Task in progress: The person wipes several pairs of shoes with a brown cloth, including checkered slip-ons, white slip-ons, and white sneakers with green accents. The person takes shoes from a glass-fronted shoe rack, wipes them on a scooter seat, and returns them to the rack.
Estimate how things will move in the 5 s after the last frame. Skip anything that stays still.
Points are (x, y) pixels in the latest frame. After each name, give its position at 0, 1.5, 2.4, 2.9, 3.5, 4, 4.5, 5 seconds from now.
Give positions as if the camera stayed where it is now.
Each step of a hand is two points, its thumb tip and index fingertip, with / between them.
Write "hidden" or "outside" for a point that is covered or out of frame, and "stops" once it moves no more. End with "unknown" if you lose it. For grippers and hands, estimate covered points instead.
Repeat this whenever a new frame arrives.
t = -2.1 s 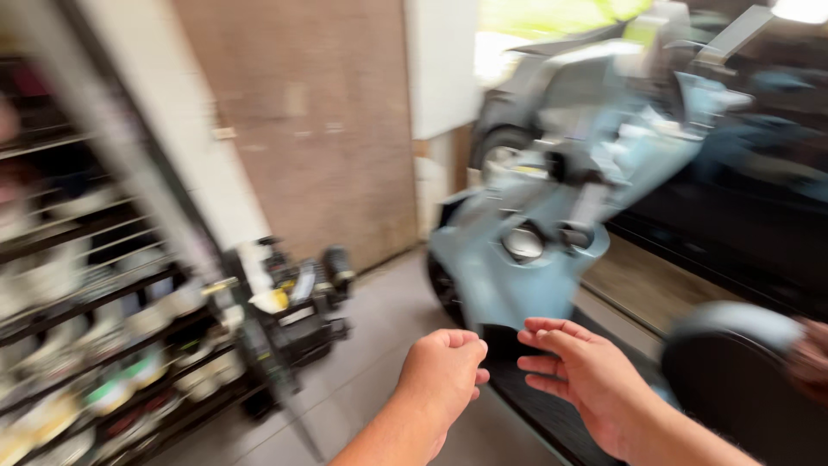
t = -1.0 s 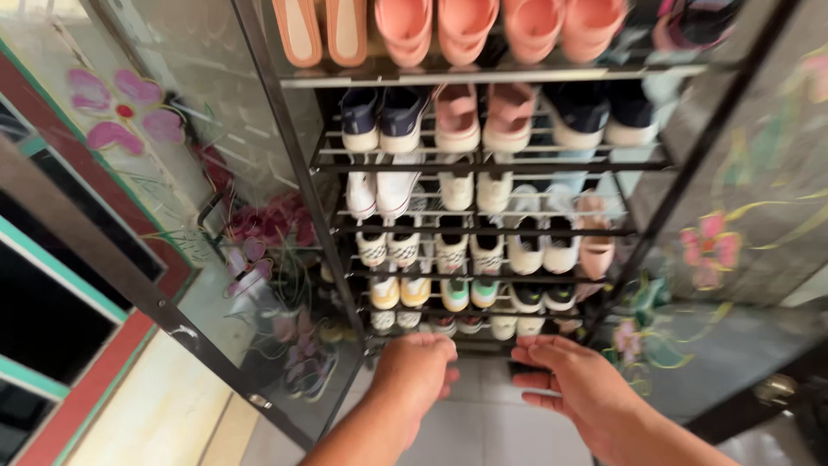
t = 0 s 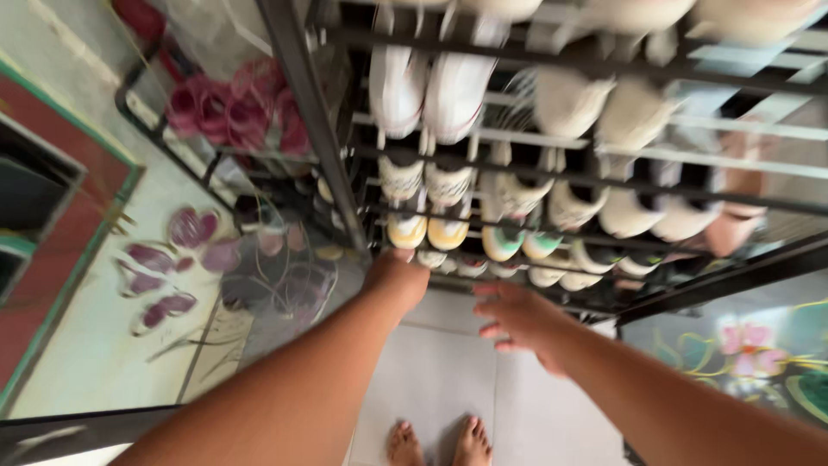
white sneaker with yellow heel: (406, 224) (399, 239) outside hidden hidden hidden hidden hidden
white sneaker with yellow heel: (448, 227) (453, 251) outside hidden hidden hidden hidden hidden
left hand: (428, 266)/(410, 245) (398, 289)/(388, 284) unknown
right hand: (479, 307)/(475, 293) (449, 300)/(462, 283) unknown

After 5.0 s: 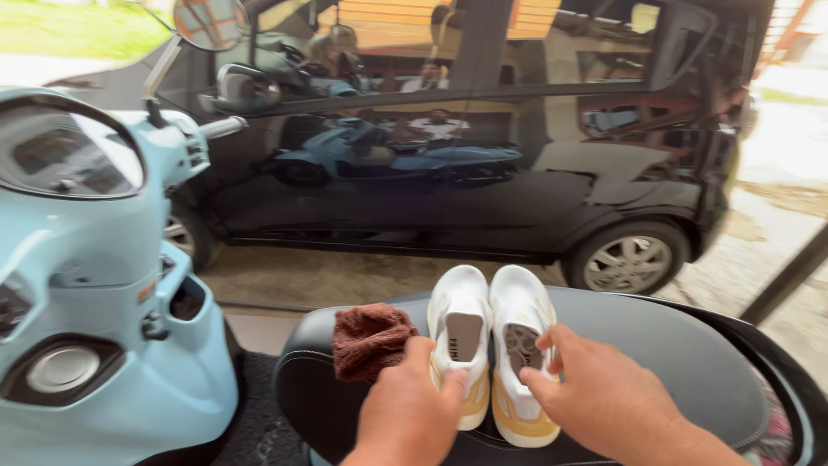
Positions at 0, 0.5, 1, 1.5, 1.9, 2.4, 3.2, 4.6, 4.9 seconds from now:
white sneaker with yellow heel: (523, 349) (539, 337) stops
brown cloth: (371, 339) (371, 339) (329, 427) outside hidden hidden hidden hidden hidden
left hand: (453, 378)/(423, 348) (364, 323)/(350, 339) (297, 433)/(305, 427) unknown
right hand: (525, 379)/(545, 350) (475, 419)/(471, 403) (381, 438)/(376, 408) outside unknown

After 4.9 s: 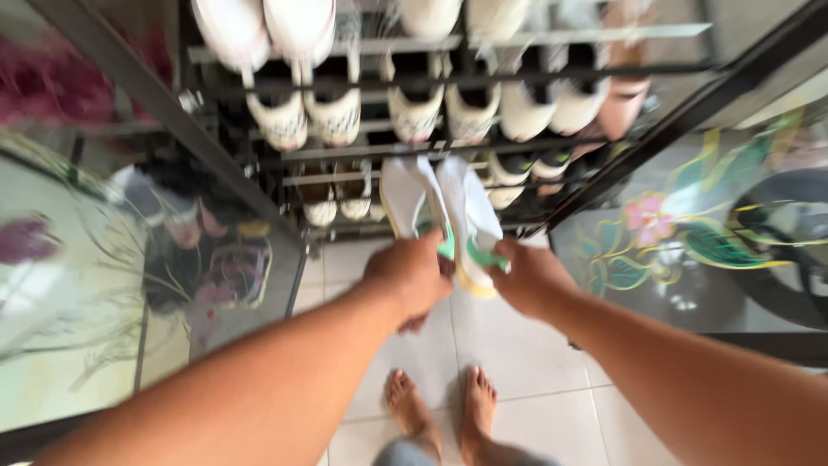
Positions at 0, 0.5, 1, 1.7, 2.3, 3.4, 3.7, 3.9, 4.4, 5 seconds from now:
white sneaker with green heel: (414, 207) (594, 406) outside hidden outside outside stops
white sneaker with green heel: (470, 223) (703, 464) outside hidden hidden outside stops
brown cloth: (420, 311) outside hidden hidden hidden outside hidden hidden hidden hidden
left hand: (449, 285)/(450, 260) outside unknown
right hand: (492, 271)/(499, 254) outside unknown

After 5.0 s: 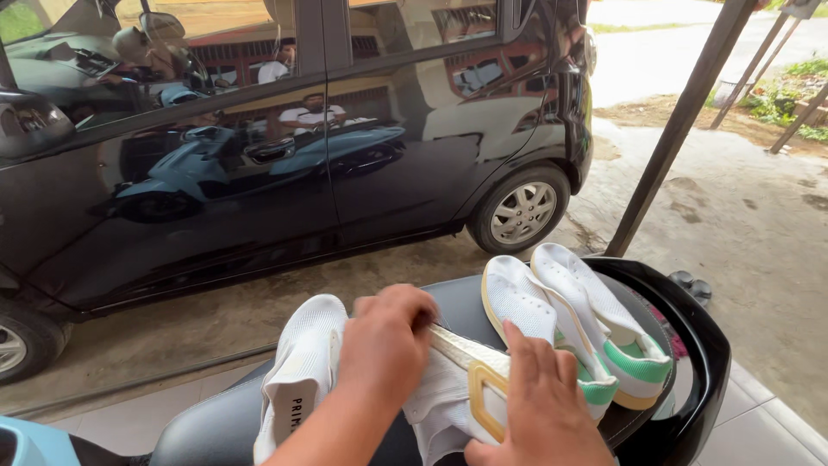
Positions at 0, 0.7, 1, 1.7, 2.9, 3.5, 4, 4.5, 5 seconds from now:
white sneaker with yellow heel: (455, 388) (463, 410) (449, 390) (447, 394) (459, 411) (493, 376) (487, 342) (479, 342) (491, 313)
brown cloth: (422, 318) (431, 351) (478, 387) (380, 339) (436, 335) (507, 307) (446, 313) (417, 301) (445, 317)
left hand: (433, 327)/(443, 311) (446, 349)/(454, 338) (456, 361)/(471, 344) (384, 323)/(388, 306) (427, 349)/(437, 329) (512, 330)/(528, 306) (472, 316)/(497, 281) (434, 307)/(460, 272) (443, 282)/(448, 244)
right hand: (477, 448)/(513, 322) (477, 461)/(516, 340) (474, 461)/(518, 343) (489, 440)/(496, 345) outside/(509, 355) (497, 427)/(554, 324) (491, 361)/(525, 272) (501, 366)/(533, 267) (504, 325)/(512, 221)

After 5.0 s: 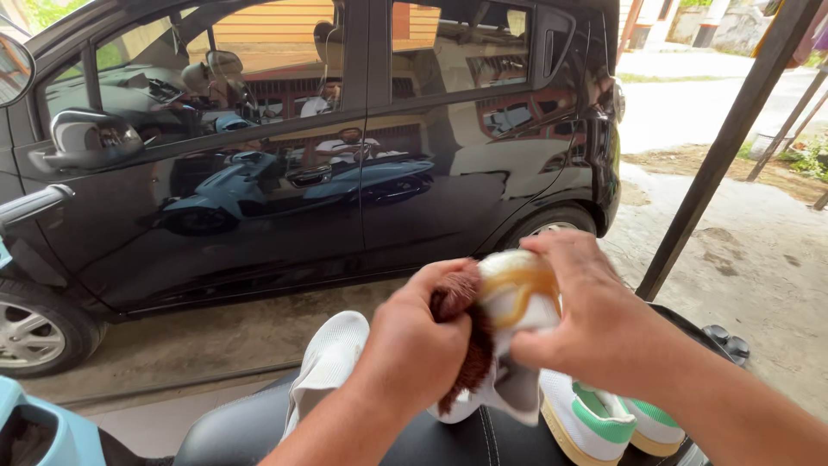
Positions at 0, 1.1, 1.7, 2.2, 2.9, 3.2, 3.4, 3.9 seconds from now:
white sneaker with yellow heel: (507, 330) (417, 361) (438, 345) (502, 383) (511, 404) (515, 405) (511, 410) (444, 399)
brown cloth: (463, 330) (367, 327) (376, 304) (438, 352) (449, 440) (455, 444) (407, 377) (350, 411)
left hand: (462, 296)/(468, 261) (366, 302)/(370, 265) (385, 276)/(411, 260) (446, 358)/(470, 347) (453, 413)/(463, 373) (427, 404)/(437, 378) (408, 391)/(409, 372) (344, 381)/(356, 387)
right hand: (520, 342)/(531, 243) (417, 349)/(414, 262) (467, 380)/(422, 275) (518, 426)/(502, 318) outside/(530, 368) outside/(534, 377) outside/(528, 384) (528, 426)/(522, 410)

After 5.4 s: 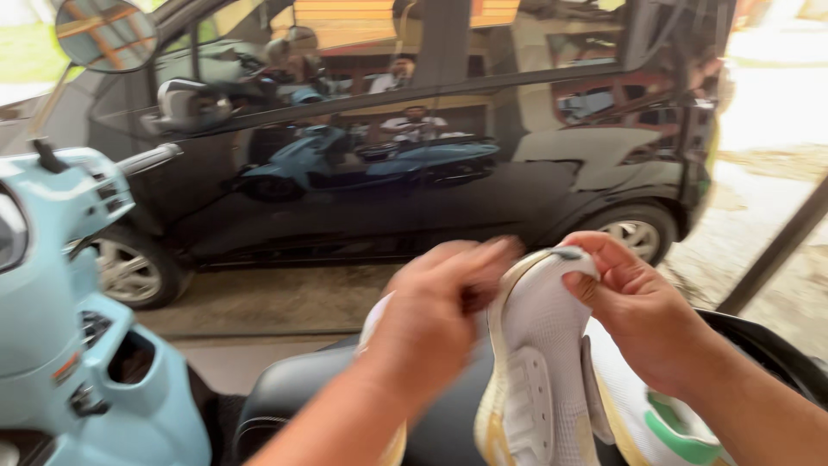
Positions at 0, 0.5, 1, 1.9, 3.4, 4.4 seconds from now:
white sneaker with yellow heel: (378, 330) (378, 330) (378, 330) (378, 330) (377, 381) (430, 361)
white sneaker with yellow heel: (537, 362) (557, 364) (555, 356) (543, 363) (522, 379) (522, 379)
brown cloth: (476, 298) (479, 321) (485, 293) (344, 373) (374, 255) (373, 330)
left hand: (494, 289)/(521, 247) (498, 308)/(507, 261) (501, 294)/(514, 249) (349, 348)/(343, 315) (358, 246)/(374, 202) (380, 333)/(387, 284)
right hand: (569, 272)/(551, 252) (589, 277)/(573, 257) (589, 271)/(573, 250) (519, 275)/(513, 280) (401, 263)/(384, 241) (465, 274)/(468, 255)

